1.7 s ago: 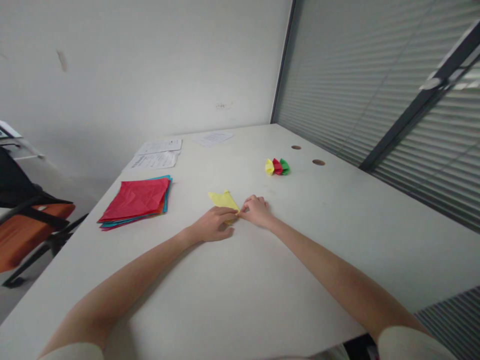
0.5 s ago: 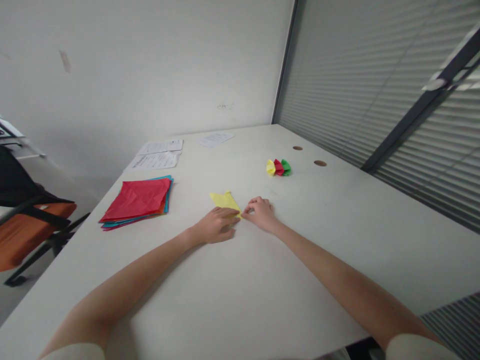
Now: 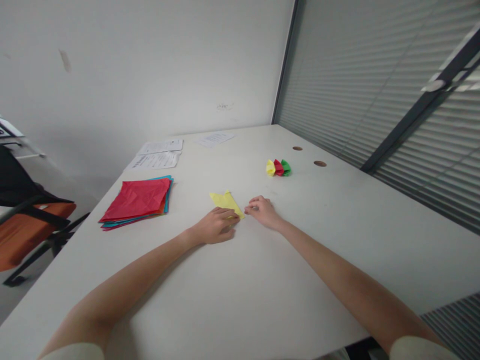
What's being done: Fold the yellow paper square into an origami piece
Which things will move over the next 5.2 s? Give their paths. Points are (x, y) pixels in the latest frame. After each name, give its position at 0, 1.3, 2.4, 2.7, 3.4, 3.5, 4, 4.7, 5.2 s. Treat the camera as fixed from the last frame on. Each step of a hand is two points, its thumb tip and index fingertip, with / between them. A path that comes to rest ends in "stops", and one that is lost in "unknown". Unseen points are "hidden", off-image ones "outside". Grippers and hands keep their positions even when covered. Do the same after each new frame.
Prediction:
right hand: (244, 210)/(244, 213) (241, 219)/(238, 220) (242, 216)/(243, 216) (241, 214)/(241, 215) (242, 213)/(245, 214) (242, 213)/(245, 214) (241, 212)/(244, 214) (243, 213)/(245, 214) (247, 217)/(241, 219)

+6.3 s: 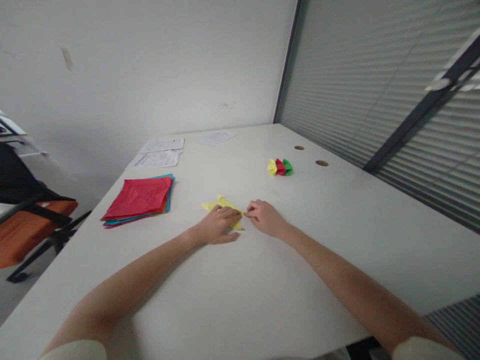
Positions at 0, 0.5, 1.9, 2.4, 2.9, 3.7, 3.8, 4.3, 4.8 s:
folded yellow paper: (227, 206) (226, 206) (238, 206) (241, 203) (240, 204) (238, 212) (240, 213) (239, 219) (239, 218)
left hand: (238, 236)/(244, 219) (238, 237)/(245, 219) (234, 223)/(233, 221) (226, 212)/(230, 208) (223, 212)/(229, 212) (237, 219)/(236, 213) (239, 222)/(238, 214) (230, 220)/(237, 215) (231, 215)/(235, 211)
right hand: (250, 215)/(244, 218) (249, 216)/(244, 220) (251, 212)/(241, 207) (254, 209)/(251, 203) (255, 203)/(252, 203) (244, 220)/(240, 216) (243, 219)/(239, 217) (246, 219)/(241, 215) (245, 216)/(242, 215)

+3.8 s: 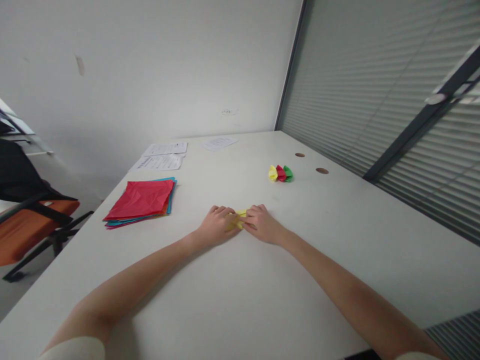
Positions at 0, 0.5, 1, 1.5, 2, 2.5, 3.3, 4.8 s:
left hand: (239, 227)/(238, 219) (230, 225)/(237, 220) (231, 219)/(236, 215) (230, 217)/(234, 213) (230, 218)/(234, 211) (231, 221)/(234, 220) (233, 223)/(237, 221) (233, 226)/(235, 219)
right hand: (243, 224)/(239, 222) (246, 224)/(241, 220) (245, 221)/(243, 220) (244, 215)/(245, 217) (242, 211)/(249, 217) (243, 212)/(249, 217) (248, 221)/(248, 220) (240, 223)/(246, 214)

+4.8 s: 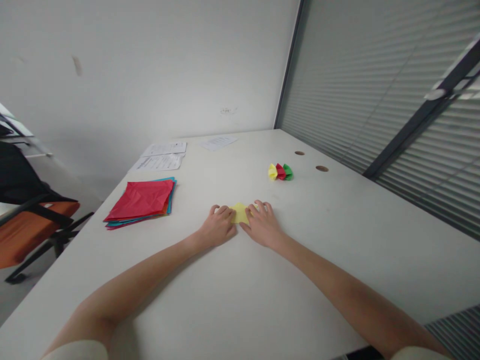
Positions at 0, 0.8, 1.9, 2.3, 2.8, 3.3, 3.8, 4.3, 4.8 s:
left hand: (234, 225)/(236, 218) (237, 226)/(238, 220) (236, 227)/(238, 220) (236, 227)/(237, 220) (236, 226)/(237, 220) (235, 226)/(237, 220) (229, 219)/(232, 217) (229, 220)/(232, 209) (224, 213)/(229, 211)
right hand: (241, 222)/(246, 212) (241, 223)/(243, 213) (242, 223)/(246, 215) (242, 223)/(247, 216) (240, 224)/(244, 217) (239, 223)/(243, 216) (250, 224)/(244, 215) (256, 211)/(251, 211) (257, 210)/(250, 209)

